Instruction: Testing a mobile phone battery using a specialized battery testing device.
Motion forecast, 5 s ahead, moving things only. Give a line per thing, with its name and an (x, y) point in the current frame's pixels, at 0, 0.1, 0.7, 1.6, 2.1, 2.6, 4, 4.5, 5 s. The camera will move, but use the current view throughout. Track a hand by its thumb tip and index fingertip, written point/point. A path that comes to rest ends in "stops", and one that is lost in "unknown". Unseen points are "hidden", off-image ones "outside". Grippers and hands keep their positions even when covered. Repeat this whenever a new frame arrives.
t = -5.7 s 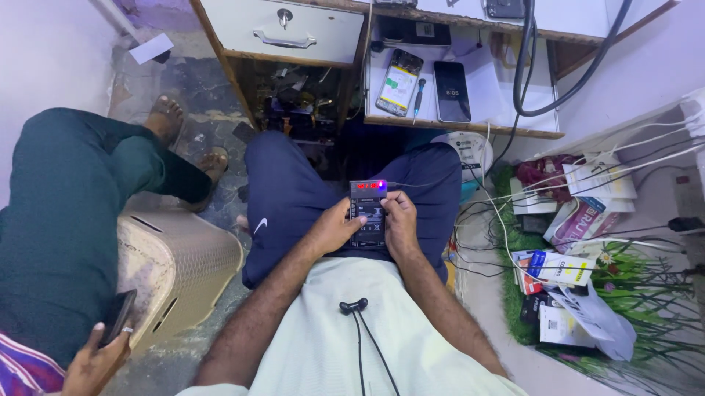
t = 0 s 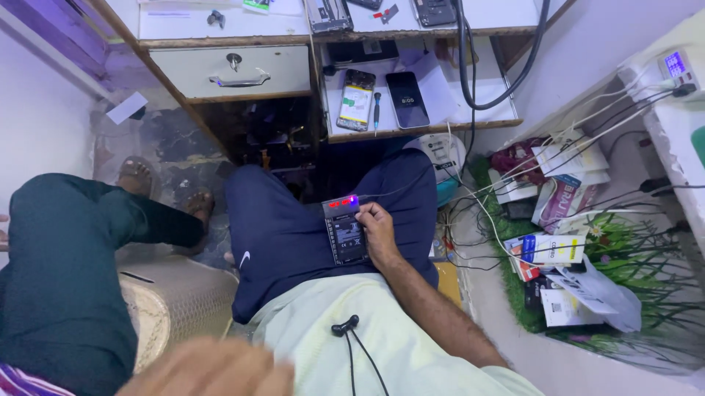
battery tester with red display and attached black phone battery: (345, 230) (344, 231) (345, 228) (347, 226) (348, 226) (352, 225) (334, 253) stops
left hand: outside/(254, 372) (263, 350)/(257, 320) outside/(196, 391) (73, 357)/(43, 314) unknown
right hand: (357, 214)/(358, 214) (357, 214)/(358, 215) (358, 213)/(359, 213) (359, 210)/(360, 210) (360, 210)/(361, 211) (366, 208)/(370, 207) (354, 234)/(350, 227) (353, 238)/(350, 230) (350, 240)/(344, 231)

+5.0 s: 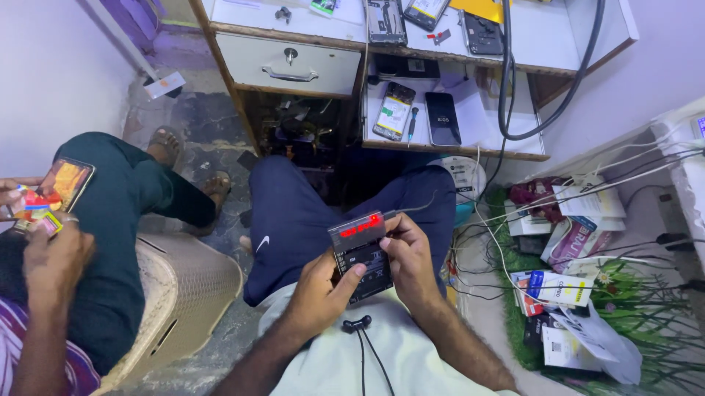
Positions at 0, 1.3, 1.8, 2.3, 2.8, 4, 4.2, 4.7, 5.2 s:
battery tester with red display and attached black phone battery: (362, 255) (358, 256) (359, 258) (361, 256) (369, 246) (386, 233) (387, 234) (375, 241) (375, 243)
left hand: (362, 268)/(360, 250) (358, 268)/(356, 253) (361, 269)/(359, 254) (362, 270)/(359, 251) (370, 276)/(363, 251) (418, 260)/(435, 270) (393, 240)/(404, 248) (370, 251)/(373, 231) (369, 251)/(371, 231)
right hand: (384, 242)/(380, 233) (379, 240)/(376, 235) (379, 240)/(375, 236) (380, 241)/(379, 237) (389, 233)/(391, 227) (409, 216)/(409, 210) (411, 218)/(412, 211) (394, 227)/(396, 221) (393, 230)/(395, 224)

